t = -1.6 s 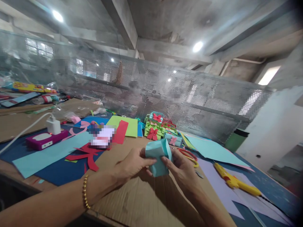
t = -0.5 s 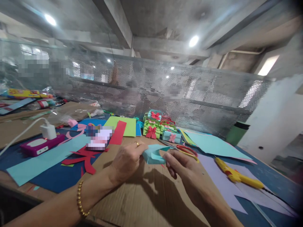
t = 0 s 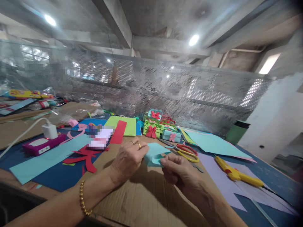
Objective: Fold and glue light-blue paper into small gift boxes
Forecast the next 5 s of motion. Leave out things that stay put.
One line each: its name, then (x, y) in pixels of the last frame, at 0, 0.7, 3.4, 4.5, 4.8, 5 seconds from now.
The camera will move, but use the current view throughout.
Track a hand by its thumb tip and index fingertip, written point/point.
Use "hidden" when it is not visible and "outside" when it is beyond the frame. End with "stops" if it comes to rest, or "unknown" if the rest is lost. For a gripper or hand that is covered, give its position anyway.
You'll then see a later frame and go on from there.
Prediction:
light-blue folded paper box: (155, 154) (154, 157) (159, 157) (161, 162) stops
left hand: (143, 149)/(148, 152) (145, 154)/(151, 158) (159, 165)/(156, 169) (158, 156)/(150, 157) (157, 156)/(150, 160) (158, 157)/(150, 160)
right hand: (160, 159)/(171, 170) (160, 154)/(167, 167) (173, 152)/(170, 143) (166, 155)/(164, 162) stops

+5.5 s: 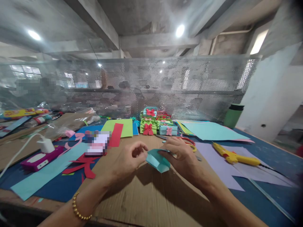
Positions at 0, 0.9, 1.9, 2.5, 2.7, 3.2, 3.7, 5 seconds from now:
light-blue folded paper box: (158, 161) (156, 162) (156, 162) (155, 164) (154, 165) (157, 163) (156, 168) (158, 164)
left hand: (148, 154)/(148, 156) (144, 156)/(145, 159) (146, 158)/(151, 161) (148, 156)/(150, 156) (147, 154)/(145, 164) (149, 152)/(145, 165) (153, 155)/(153, 162) (153, 169)/(156, 163)
right hand: (158, 151)/(160, 157) (157, 151)/(158, 156) (157, 153)/(158, 157) (155, 152)/(156, 158) (153, 153)/(153, 157) (159, 147)/(163, 156) (156, 152)/(161, 161) (159, 149)/(162, 159)

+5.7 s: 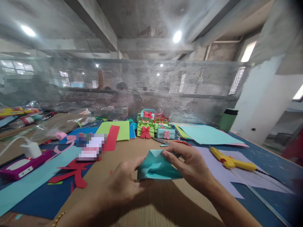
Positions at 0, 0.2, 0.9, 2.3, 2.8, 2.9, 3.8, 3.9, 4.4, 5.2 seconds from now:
light-blue folded paper box: (159, 166) (159, 170) (159, 175) (152, 157) (153, 156) (152, 155) (150, 153) (150, 153) (148, 157) (147, 162)
left hand: (151, 180)/(154, 172) (149, 184)/(155, 175) (150, 191)/(156, 178) (151, 164)/(148, 158) (145, 156)/(145, 158) (144, 155)/(144, 156) (144, 154)/(143, 154) (144, 154)/(144, 153) (145, 153)/(147, 152) (145, 155)/(144, 154)
right hand: (163, 152)/(165, 162) (161, 164)/(161, 162) (165, 171)/(165, 172) (159, 158)/(161, 158) (158, 157)/(163, 158) (157, 155)/(160, 156) (157, 155)/(159, 159) (156, 156)/(160, 160) (154, 158)/(152, 158) (152, 156)/(152, 157)

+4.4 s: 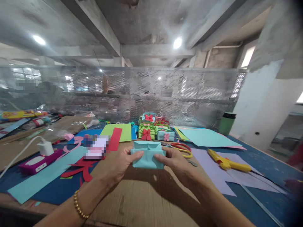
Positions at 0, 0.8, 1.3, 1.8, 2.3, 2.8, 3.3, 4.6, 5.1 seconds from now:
light-blue folded paper box: (148, 155) (147, 160) (148, 162) (147, 161) (147, 162) (144, 162) (146, 169) (146, 172) (146, 173)
left hand: (145, 152)/(147, 152) (146, 153)/(145, 153) (146, 156)/(145, 154) (143, 155)/(144, 151) (135, 162)/(141, 154) (141, 157)/(143, 148) (142, 160)/(148, 154) (144, 156)/(135, 167) (145, 159)/(136, 168)
right hand: (153, 155)/(152, 156) (152, 155)/(151, 155) (154, 149)/(153, 156) (153, 155)/(149, 151) (158, 159)/(151, 159) (159, 159)/(150, 149) (151, 160)/(161, 168) (153, 162)/(156, 170) (151, 163)/(155, 171)

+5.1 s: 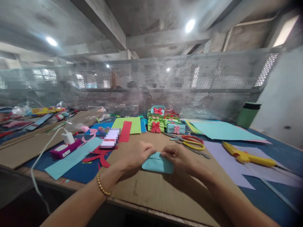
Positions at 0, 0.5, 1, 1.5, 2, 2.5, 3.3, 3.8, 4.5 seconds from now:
light-blue folded paper box: (158, 163) (160, 163) (156, 168) (155, 161) (156, 162) (159, 162) (161, 156) (160, 156) (159, 158)
left hand: (156, 150)/(148, 158) (155, 153)/(151, 159) (159, 155)/(154, 164) (156, 152)/(153, 160) (157, 153)/(154, 160) (162, 150)/(157, 158) (160, 145)/(155, 151) (158, 148)/(153, 152) (161, 149)/(155, 155)
right hand: (162, 154)/(166, 162) (164, 153)/(172, 160) (161, 156)/(167, 165) (161, 151)/(172, 161) (161, 149)/(173, 159) (162, 148)/(173, 157) stops

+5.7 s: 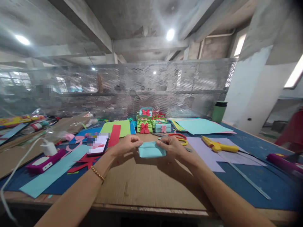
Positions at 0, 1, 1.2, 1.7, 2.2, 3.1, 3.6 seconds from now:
light-blue folded paper box: (151, 150) (150, 150) (150, 154) (148, 156) (147, 159) (149, 156) (148, 154)
left hand: (143, 143)/(139, 148) (145, 146)/(140, 149) (147, 148)/(145, 151) (148, 150)/(144, 154) (150, 152)/(145, 155) (149, 149)/(143, 154) (147, 147)/(144, 153)
right hand: (156, 143)/(165, 149) (155, 144)/(163, 149) (154, 146)/(161, 153) (153, 150)/(156, 153) (151, 148)/(159, 155) (151, 146)/(158, 154) (152, 145)/(158, 153)

